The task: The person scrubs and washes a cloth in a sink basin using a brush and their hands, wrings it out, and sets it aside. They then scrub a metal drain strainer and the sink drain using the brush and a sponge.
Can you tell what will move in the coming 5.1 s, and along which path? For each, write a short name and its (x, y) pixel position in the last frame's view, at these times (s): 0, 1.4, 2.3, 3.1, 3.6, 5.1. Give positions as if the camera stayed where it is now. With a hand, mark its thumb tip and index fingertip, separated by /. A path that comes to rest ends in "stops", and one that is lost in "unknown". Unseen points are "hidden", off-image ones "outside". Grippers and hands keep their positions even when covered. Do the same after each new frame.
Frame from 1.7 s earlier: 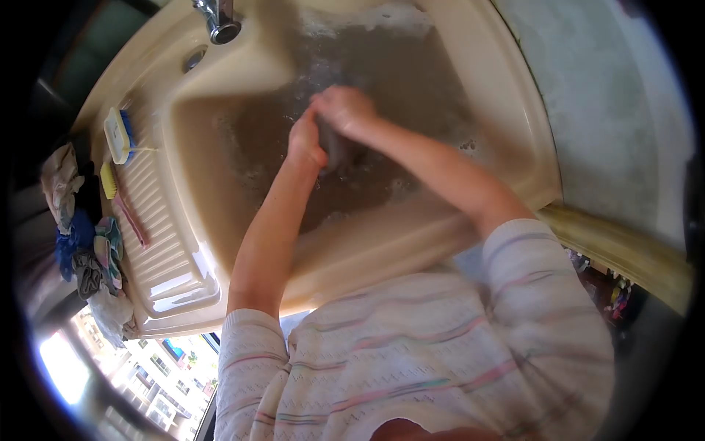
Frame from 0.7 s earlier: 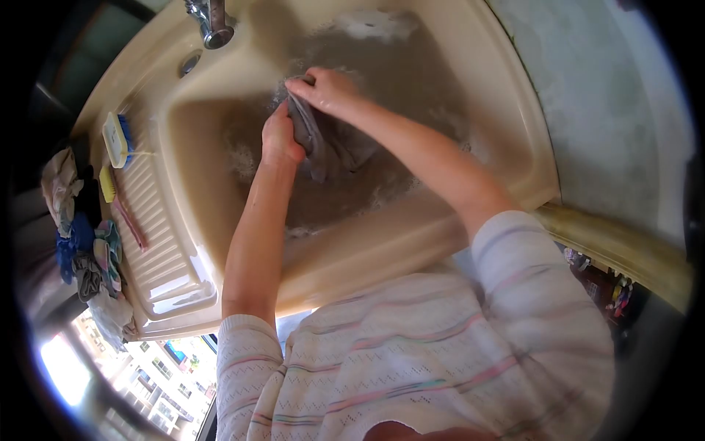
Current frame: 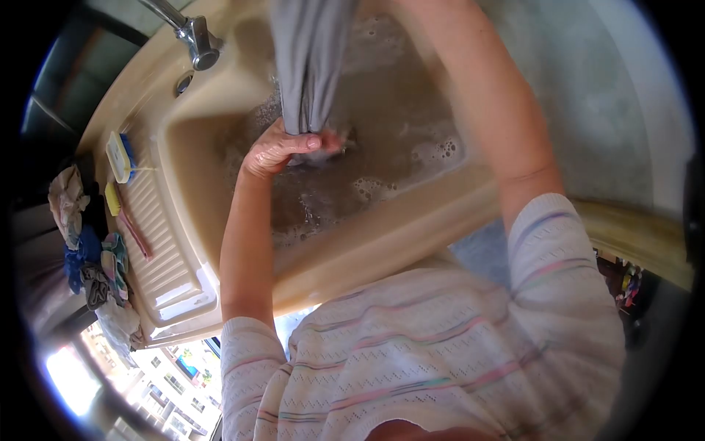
gray cloth: (308, 66) (309, 123) (295, 138) (319, 123) (270, 150) (312, 129)
left hand: (321, 145)/(327, 131) (267, 108)/(278, 113) (270, 118)/(285, 107) (293, 142)/(285, 120) (271, 120)/(281, 110) (255, 113)/(268, 117)
right hand: outside (336, 79)/(351, 76) (266, 110)/(277, 102) (357, 114)/(352, 97) (255, 149)/(265, 137) (345, 68)/(351, 66)

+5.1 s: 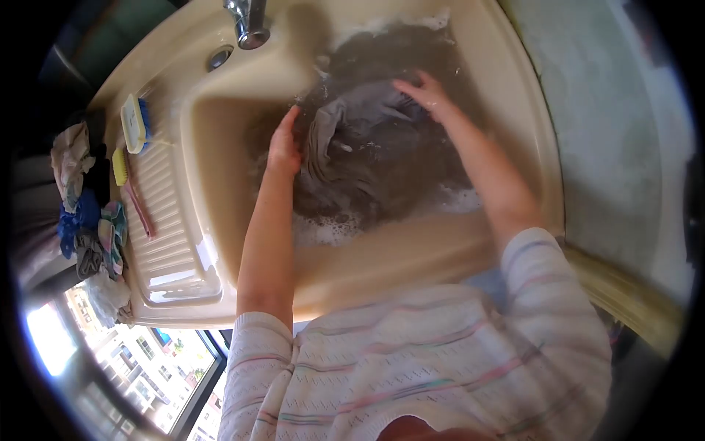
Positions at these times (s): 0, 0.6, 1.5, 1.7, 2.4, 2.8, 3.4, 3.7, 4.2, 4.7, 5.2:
gray cloth: (350, 135) (355, 137) (339, 154) (343, 165) (332, 146) (343, 132) (329, 126) (364, 103) (346, 132) (343, 123) (348, 171)
left hand: (294, 106)/(306, 113) (331, 111)/(342, 119) (324, 147)/(305, 124) (309, 144)/(305, 126) (311, 126)/(321, 119) (295, 113)/(308, 118) (306, 109)/(324, 114) (312, 120)/(323, 125) (313, 139)/(321, 144) (311, 155)/(314, 140) (342, 158)/(331, 154)
right hand: (397, 80)/(399, 77) (366, 109)/(373, 108) (356, 164)/(349, 138) (382, 140)/(374, 127) (308, 115)/(322, 114) (368, 82)/(379, 68) (344, 100)/(341, 81) (428, 64)/(408, 41) (402, 87)/(405, 69) (399, 90)/(394, 86) (122, 137)/(122, 110)

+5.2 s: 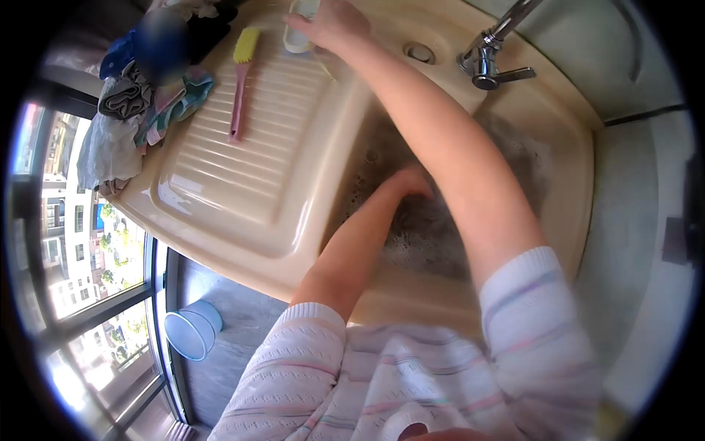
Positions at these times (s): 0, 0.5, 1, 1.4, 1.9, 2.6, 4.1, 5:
gray cloth: (430, 215) (451, 199) (456, 203) (438, 217) (475, 206) (453, 209) (449, 197) (453, 208)
white scrub brush with blue bristles: (301, 24) (466, 127) (497, 200) (464, 186) (484, 163) (470, 169) (465, 191) (475, 163)
left hand: (436, 203)/(422, 192) (427, 203)/(427, 174) (441, 202)/(441, 196) (457, 181)/(456, 183) (488, 174)/(492, 185) (467, 163)/(476, 166) (478, 175)/(482, 176) (475, 166)/(474, 168)
right hand: (307, 25)/(325, 3) (479, 137)/(479, 97) (501, 201)/(511, 188) (476, 188)/(483, 177) (490, 169)/(494, 165) (485, 170)/(491, 158) (477, 197)/(487, 179) (487, 161)/(489, 158)

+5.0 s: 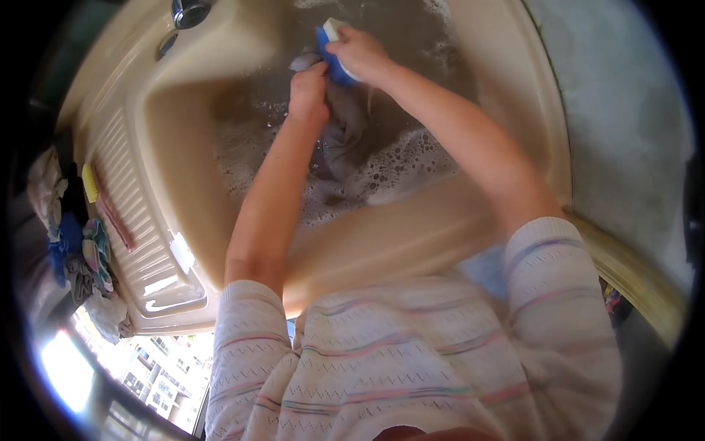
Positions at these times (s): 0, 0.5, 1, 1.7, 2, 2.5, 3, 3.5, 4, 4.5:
gray cloth: (343, 119) (349, 118) (342, 148) (338, 107) (353, 104) (341, 99) (340, 108) (353, 102) (363, 122) (354, 122)
white scrub brush with blue bristles: (336, 52) (332, 59) (336, 96) (381, 63) (342, 52) (384, 52) (348, 77) (386, 64) (356, 71) (360, 83)
left hand: (325, 60)/(333, 60) (313, 59)/(334, 58) (307, 60)/(326, 57) (300, 58)/(335, 61) (326, 61)/(348, 56) (309, 61)/(334, 59) (324, 62)/(329, 52) (332, 64)/(334, 54) (348, 80)/(346, 68) (342, 83)/(341, 68)
right hand: (329, 46)/(338, 37) (326, 51)/(328, 44) (334, 95)/(335, 78) (368, 55)/(372, 41) (339, 44)/(343, 38) (375, 44)/(376, 30) (341, 74)/(344, 56) (373, 56)/(376, 48) (348, 66)/(357, 47) (351, 74)/(352, 57)

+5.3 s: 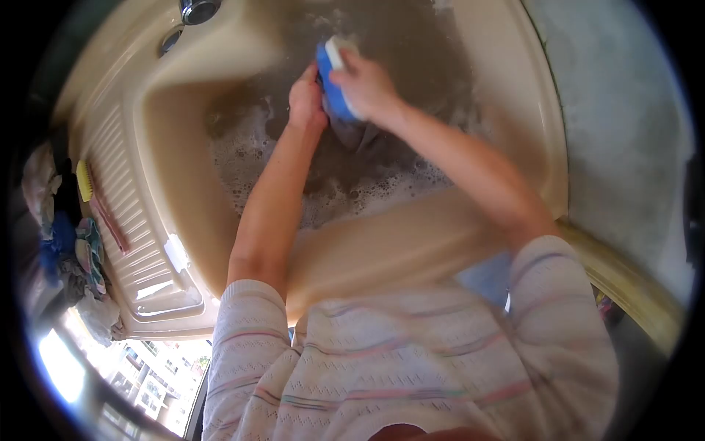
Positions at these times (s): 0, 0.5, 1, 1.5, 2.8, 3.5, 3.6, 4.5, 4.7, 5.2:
gray cloth: (350, 130) (355, 139) (328, 119) (337, 114) (353, 101) (359, 136) (365, 113) (349, 107) (360, 85) (338, 91)
white scrub brush with blue bristles: (337, 79) (345, 88) (345, 104) (424, 29) (113, 210) stops
left hand: (315, 61)/(333, 61) (316, 67)/(330, 66) (301, 64)/(327, 68) (308, 71)/(326, 74) (288, 100)/(291, 98) (324, 93)/(324, 88) (323, 57)/(328, 53) (318, 81)/(336, 80) (333, 80)/(332, 84) (306, 124)/(288, 94)
right hand: (337, 75)/(341, 56) (343, 79)/(351, 57) (346, 104)/(351, 71) (417, 44)/(417, 21) (390, 59)/(384, 52) (311, 100)/(319, 80) (344, 44)/(358, 41) (333, 103)/(335, 80) (392, 43)/(407, 34) (366, 113)/(337, 76)

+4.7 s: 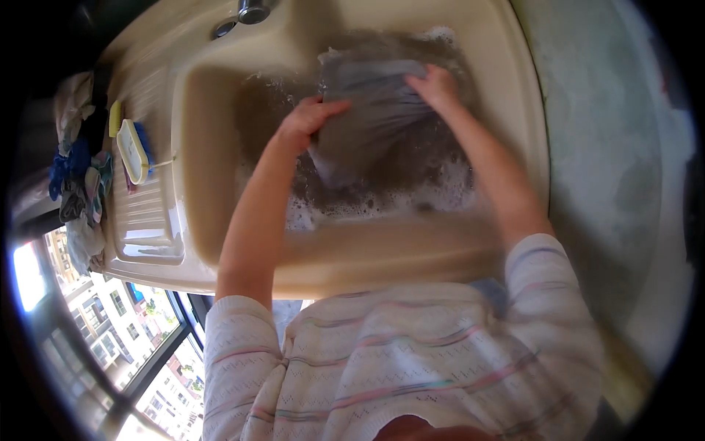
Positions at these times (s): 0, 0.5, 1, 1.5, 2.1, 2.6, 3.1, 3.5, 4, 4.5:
gray cloth: (367, 110) (348, 111) (350, 86) (328, 157) (320, 69) (348, 98) (363, 85) (390, 112) (364, 137) (361, 117)
left hand: (343, 100)/(343, 104) (314, 132)/(306, 103) (317, 87)/(339, 111) (302, 83)/(342, 88) (279, 77)/(307, 49) (373, 106)/(367, 100) (332, 80)/(358, 96) (389, 129)/(384, 106) (434, 185)/(438, 177) (315, 88)/(328, 85)
right hand: (404, 79)/(420, 74) (367, 136)/(352, 98) (374, 73)/(353, 63) (364, 213)/(336, 207) (366, 46)/(315, 43) (327, 65)/(332, 63) (358, 46)/(371, 39) (378, 105)/(366, 93) (336, 151)/(341, 155) (387, 121)/(362, 64)

